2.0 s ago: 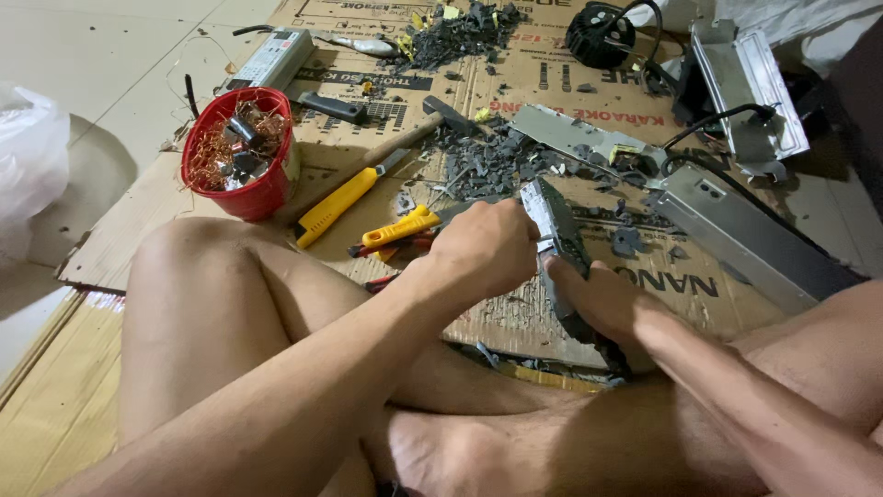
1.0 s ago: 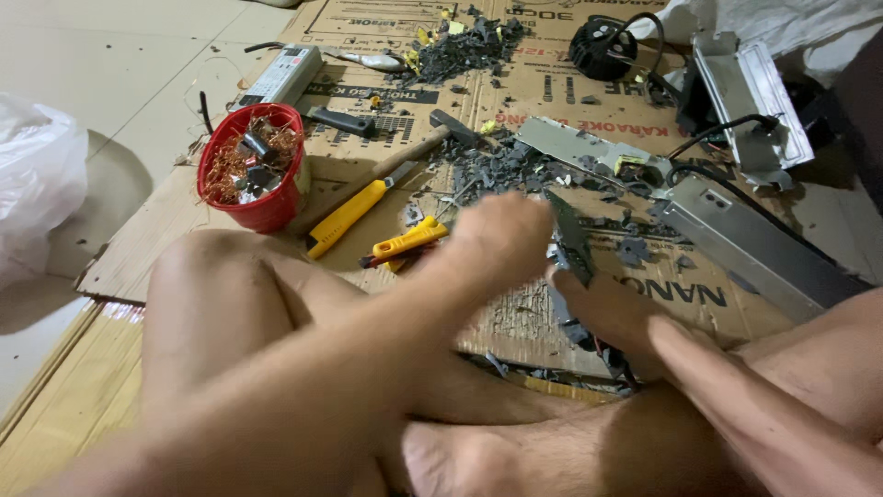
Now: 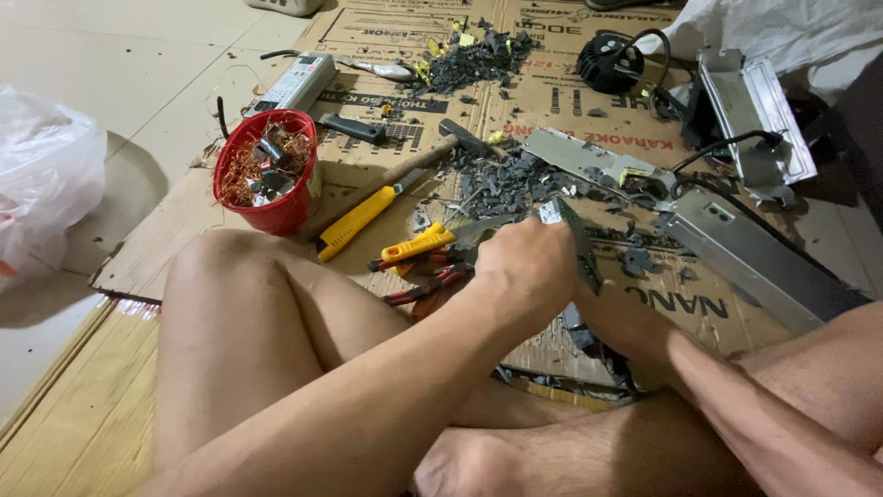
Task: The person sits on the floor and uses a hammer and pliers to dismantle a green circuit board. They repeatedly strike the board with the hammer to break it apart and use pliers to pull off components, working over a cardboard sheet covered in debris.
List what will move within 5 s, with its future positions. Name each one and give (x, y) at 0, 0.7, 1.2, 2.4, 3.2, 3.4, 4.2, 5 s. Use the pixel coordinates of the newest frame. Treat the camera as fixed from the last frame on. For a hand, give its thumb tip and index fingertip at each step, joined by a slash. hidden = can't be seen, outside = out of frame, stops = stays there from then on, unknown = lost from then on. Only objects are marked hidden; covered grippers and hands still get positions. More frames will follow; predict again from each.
green circuit board with grey potting: (582, 269) (558, 222) (566, 235) (556, 243) (553, 268) (568, 273) (565, 269) (570, 264)
thin screwdriver: hidden hidden hidden hidden (507, 256) (511, 257) hidden (547, 287)
left hand: (549, 262)/(551, 271) (553, 287)/(549, 292) (563, 291)/(558, 294) (589, 278)/(548, 295) (511, 261)/(518, 263) (524, 258)/(527, 263) (558, 291)/(558, 297) (560, 288)/(547, 308)
right hand: (557, 288)/(588, 314) (571, 317)/(576, 328) (585, 313)/(583, 327) (530, 310)/(573, 308) (557, 283)/(582, 280) (562, 324)/(595, 304) (543, 303)/(585, 291) (593, 275)/(585, 298)

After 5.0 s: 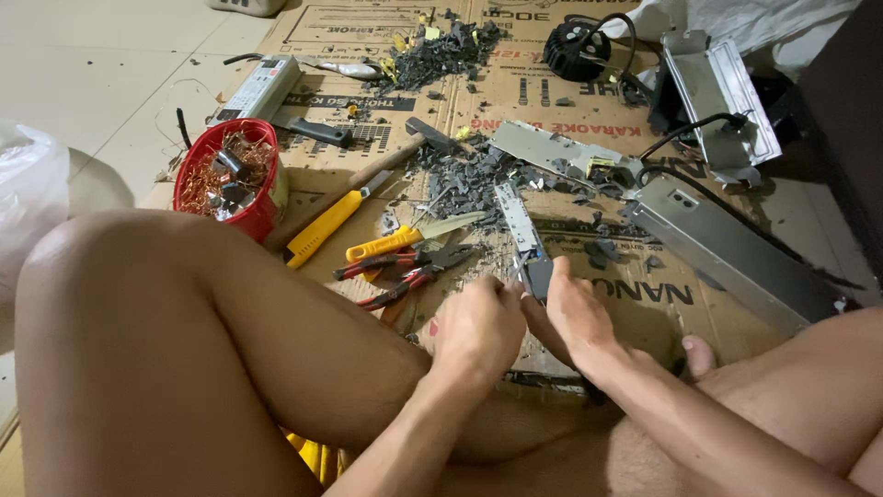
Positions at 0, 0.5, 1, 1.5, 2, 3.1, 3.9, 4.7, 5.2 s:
thin screwdriver: (502, 287) (505, 278) (501, 277) (497, 280) (500, 279) (494, 321) (499, 301) hidden hidden
left hand: (513, 288)/(505, 307) (486, 318)/(482, 285) (498, 307)/(487, 303) (513, 279)/(521, 305) (519, 278)/(515, 301) (508, 269)/(524, 310) (515, 269)/(506, 302) (520, 274)/(498, 317) (512, 269)/(486, 302)
right hand: (553, 271)/(550, 292) (556, 265)/(552, 292) (548, 266)/(550, 278) (557, 250)/(559, 282) (548, 254)/(556, 281) (545, 277)/(541, 288) (557, 300)/(550, 279) (556, 299)/(555, 268) (555, 301)/(555, 270)

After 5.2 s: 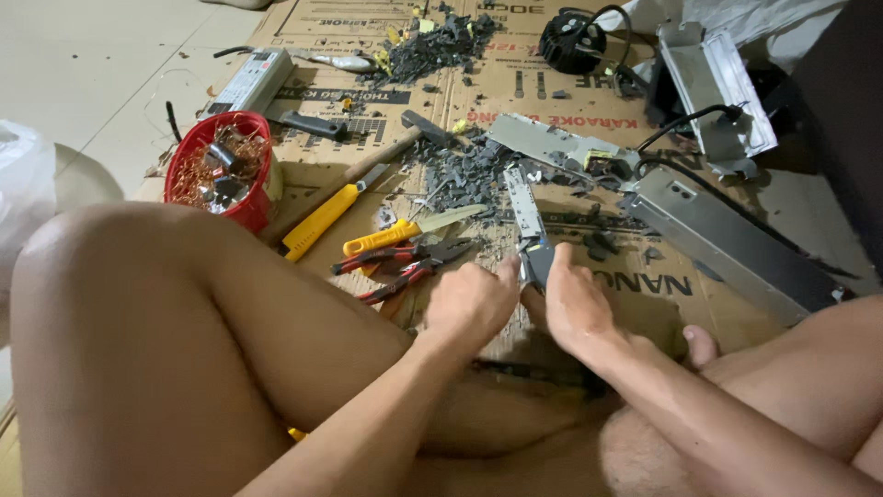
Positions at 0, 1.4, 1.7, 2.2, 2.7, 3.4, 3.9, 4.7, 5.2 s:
green circuit board with grey potting: (535, 247) (529, 248) (539, 247) (533, 247) (549, 251) (548, 250) (552, 254) (553, 272) (557, 271)
left hand: (512, 261)/(485, 296) (479, 254)/(476, 269) (486, 255)/(474, 300) (481, 267)/(474, 306) (491, 306)/(460, 300) (494, 331)/(479, 327) (484, 323)/(481, 328) (479, 308)/(482, 323) (478, 301)/(469, 319)
right hand: (555, 293)/(554, 262) (527, 298)/(547, 274) (538, 292)/(551, 271) (523, 256)/(544, 232) (554, 222)/(563, 240) (532, 276)/(574, 228) (536, 299)/(557, 234) (560, 315)/(560, 244) (561, 308)/(583, 244)

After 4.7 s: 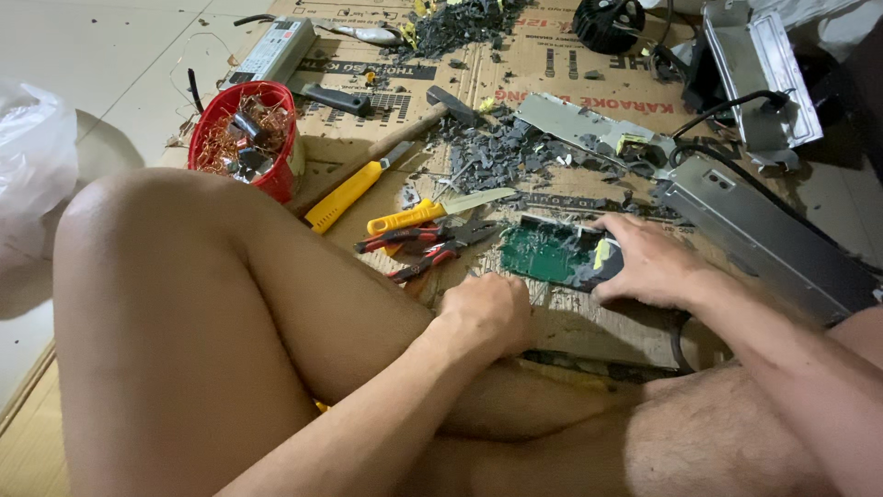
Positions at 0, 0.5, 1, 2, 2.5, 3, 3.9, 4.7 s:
left hand: (510, 292)/(512, 307) (511, 285)/(500, 304) (523, 282)/(519, 291) (556, 274)/(553, 269) (558, 281)/(551, 273) (549, 287)/(543, 285) (561, 267)/(565, 268) (561, 271)/(557, 276)
right hand: (592, 304)/(595, 231) (592, 297)/(617, 233) (582, 294)/(600, 232) (585, 290)/(589, 230) (583, 278)/(583, 230) (575, 283)/(590, 230) stops

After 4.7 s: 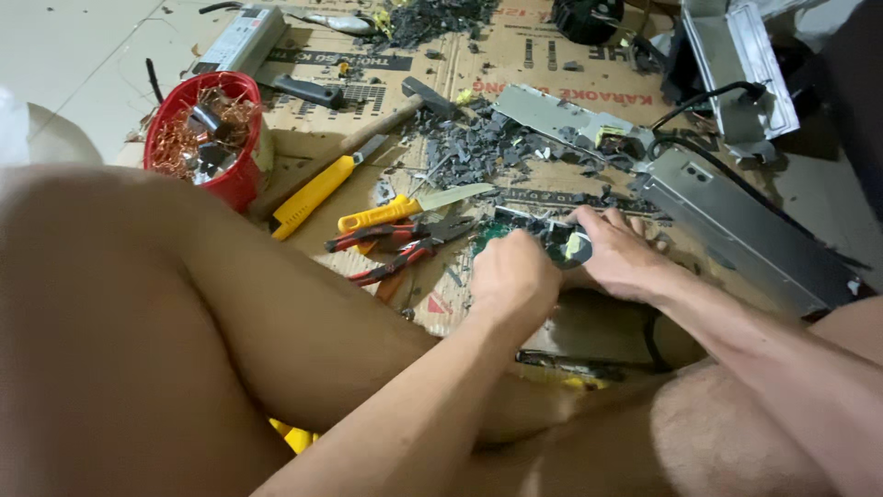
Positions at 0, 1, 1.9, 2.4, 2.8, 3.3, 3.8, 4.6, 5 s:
green circuit board with grey potting: (566, 244) (541, 251) (556, 252) (546, 270) stops
thin screwdriver: hidden (469, 249) (491, 248) (489, 242) (483, 242) hidden hidden hidden hidden
left hand: (535, 269)/(532, 273) (493, 259)/(493, 250) (493, 263)/(502, 256) (478, 246)/(492, 255) (477, 246)/(485, 247) (466, 267)/(466, 278) (459, 255)/(470, 270) (472, 262)/(468, 273) (462, 251)/(466, 267)
right hand: (547, 280)/(562, 224) (538, 271)/(526, 220) (542, 278)/(562, 221) (581, 276)/(552, 239) (592, 278)/(550, 241) (535, 297)/(553, 242) (535, 300)/(561, 244) (537, 297)/(560, 245) (537, 292)/(557, 245)

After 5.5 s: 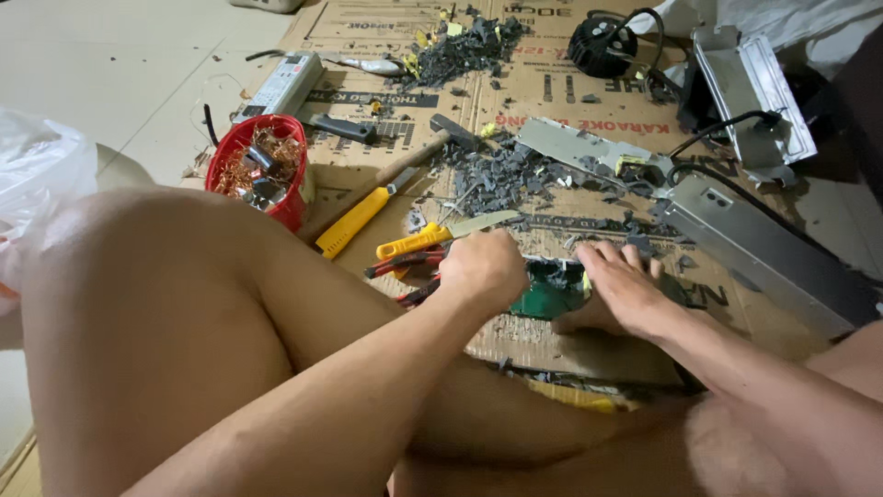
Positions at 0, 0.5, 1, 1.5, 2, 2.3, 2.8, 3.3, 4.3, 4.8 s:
green circuit board with grey potting: (573, 287) (574, 286) (574, 286) (587, 294) (574, 295) (583, 306) (546, 296) (539, 291) (562, 301) (548, 293)
left hand: (507, 266)/(501, 276) (514, 278)/(511, 286) (508, 296)/(503, 301) (545, 305)/(548, 305) (546, 280)/(544, 284) (566, 269)/(560, 273) (549, 266)/(544, 254) (526, 243)/(522, 249) (555, 247)/(553, 250) (548, 247)/(535, 245)
right hand: (570, 311)/(587, 270) (555, 326)/(583, 268) (598, 300)/(579, 261) (597, 342)/(614, 276) (551, 338)/(597, 287) (552, 336)/(598, 283) (556, 326)/(602, 283) (548, 326)/(595, 280) (570, 308)/(611, 282) (552, 335)/(594, 280)

